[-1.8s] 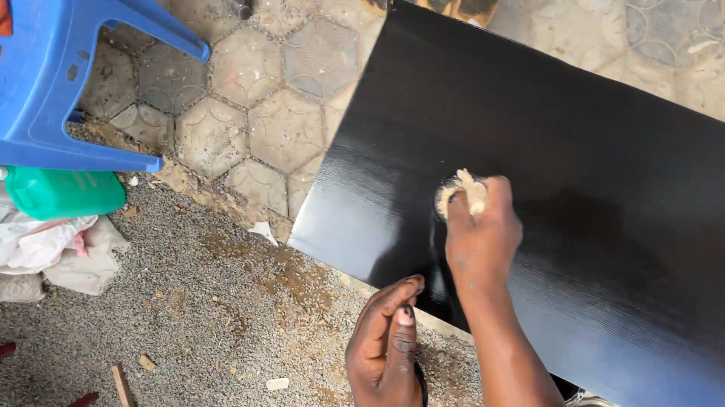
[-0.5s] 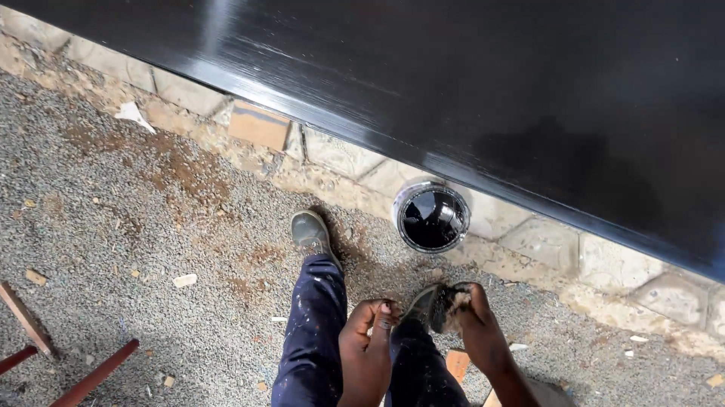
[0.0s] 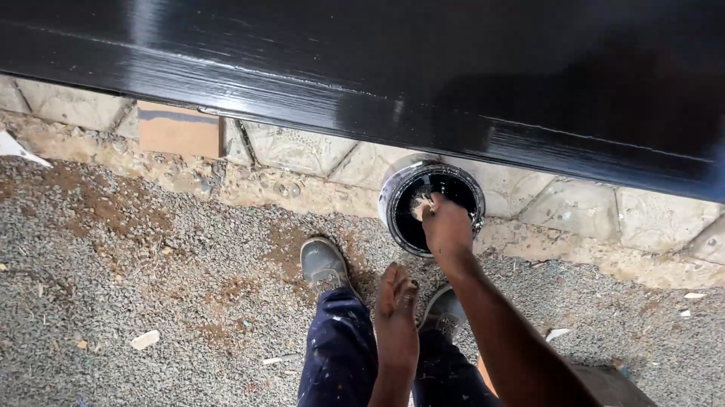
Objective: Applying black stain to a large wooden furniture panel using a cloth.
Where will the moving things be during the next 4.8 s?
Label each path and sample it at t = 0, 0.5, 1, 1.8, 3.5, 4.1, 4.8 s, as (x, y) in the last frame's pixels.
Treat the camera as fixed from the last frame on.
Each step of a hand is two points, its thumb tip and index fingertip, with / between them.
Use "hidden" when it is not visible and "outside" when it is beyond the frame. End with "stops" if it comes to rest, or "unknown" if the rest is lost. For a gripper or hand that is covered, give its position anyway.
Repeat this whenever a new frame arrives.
beige cloth wad with black stain: (423, 206) (422, 197) (428, 218) (418, 217) outside outside outside
left hand: (412, 285)/(395, 263) (394, 274)/(385, 252) (378, 263)/(389, 243) (368, 266)/(386, 250) outside unknown
right hand: (426, 211)/(432, 196) (424, 201)/(431, 190) (433, 209)/(432, 214) (416, 211)/(439, 193) outside outside outside

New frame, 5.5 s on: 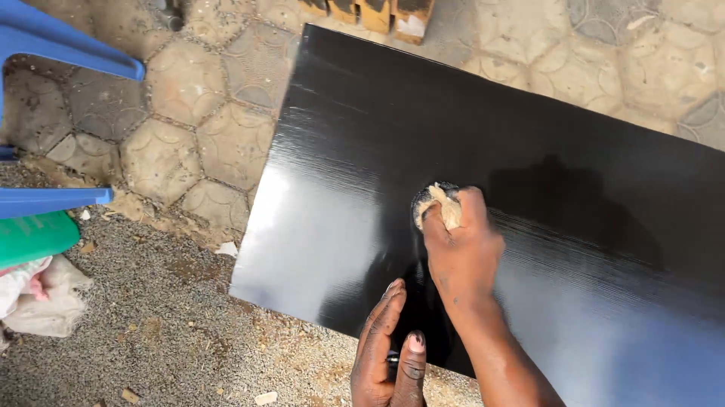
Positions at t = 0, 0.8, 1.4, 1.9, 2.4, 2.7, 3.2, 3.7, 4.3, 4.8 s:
beige cloth wad with black stain: (438, 207) (359, 222) outside outside outside outside (527, 215) (169, 143) outside outside
left hand: (419, 335)/(404, 291) (319, 323)/(315, 283) unknown
right hand: (440, 208)/(453, 211) (353, 227)/(367, 215) outside outside outside outside (533, 216)/(540, 221) (179, 151)/(192, 135) outside/(454, 406) outside

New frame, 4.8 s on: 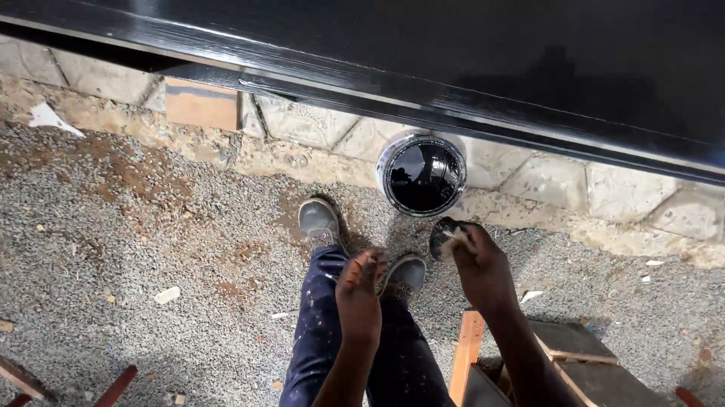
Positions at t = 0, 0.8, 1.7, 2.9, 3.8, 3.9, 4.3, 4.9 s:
beige cloth wad with black stain: (449, 239) (412, 164) (410, 186) (420, 183) (403, 179) (396, 185) (414, 185) (412, 182)
left hand: (371, 256)/(379, 248) (392, 205)/(379, 193) (361, 208)/(380, 197) (358, 215)/(376, 199) stops
right hand: (455, 238)/(456, 226) (414, 173)/(419, 168) (410, 181)/(412, 184) (423, 185)/(428, 173) (404, 192)/(411, 169) (400, 196)/(406, 177) (426, 185)/(427, 171) (419, 184)/(424, 175)

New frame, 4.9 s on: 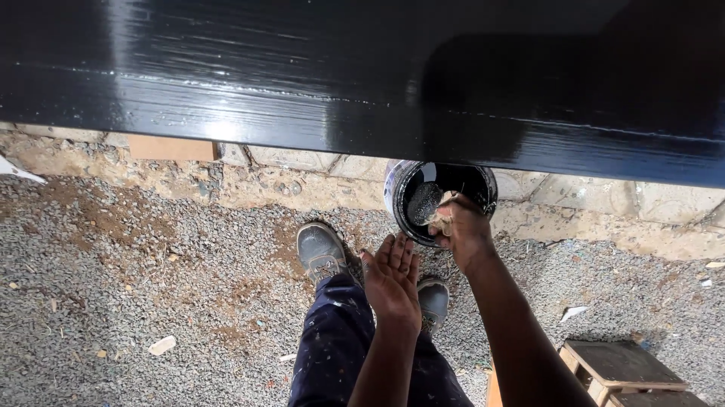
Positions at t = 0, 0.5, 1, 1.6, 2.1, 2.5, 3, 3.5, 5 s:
beige cloth wad with black stain: (432, 209) (553, 324) outside outside outside outside hidden hidden outside
left hand: (362, 257)/(390, 237) (424, 316)/(429, 300) outside/(707, 231) unknown
right hand: (441, 212)/(445, 198) (578, 312)/(533, 293) outside outside outside outside unknown

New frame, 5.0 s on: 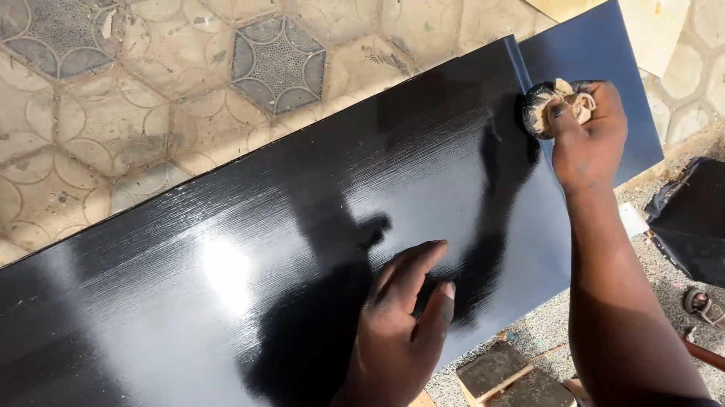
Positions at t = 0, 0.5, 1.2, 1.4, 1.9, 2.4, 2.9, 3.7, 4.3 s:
beige cloth wad with black stain: (553, 109) (372, 191) outside outside outside outside outside (277, 398) (285, 380)
left hand: (441, 288)/(439, 246) (248, 382)/(262, 332) outside outside outside outside outside outside outside
right hand: (557, 108)/(568, 108) (375, 188)/(384, 187) outside outside outside outside outside (301, 342)/(303, 340) (284, 381)/(295, 362)

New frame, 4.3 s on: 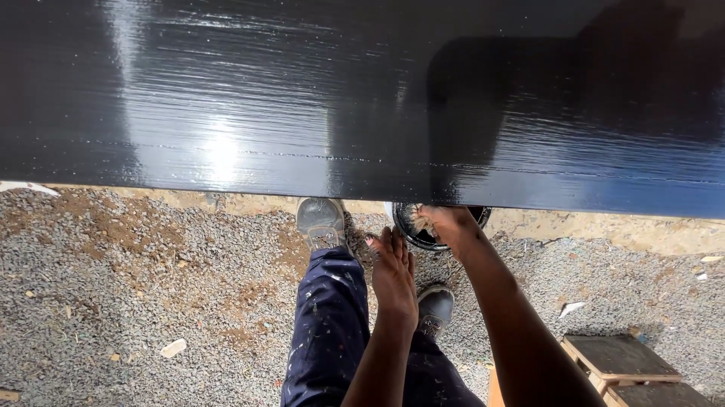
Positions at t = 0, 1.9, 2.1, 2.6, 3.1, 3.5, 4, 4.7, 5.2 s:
beige cloth wad with black stain: (420, 218) outside outside outside outside hidden hidden hidden hidden
left hand: (370, 242)/(384, 230) (677, 194)/(673, 182) outside unknown
right hand: (427, 216)/(437, 206) outside outside outside outside unknown

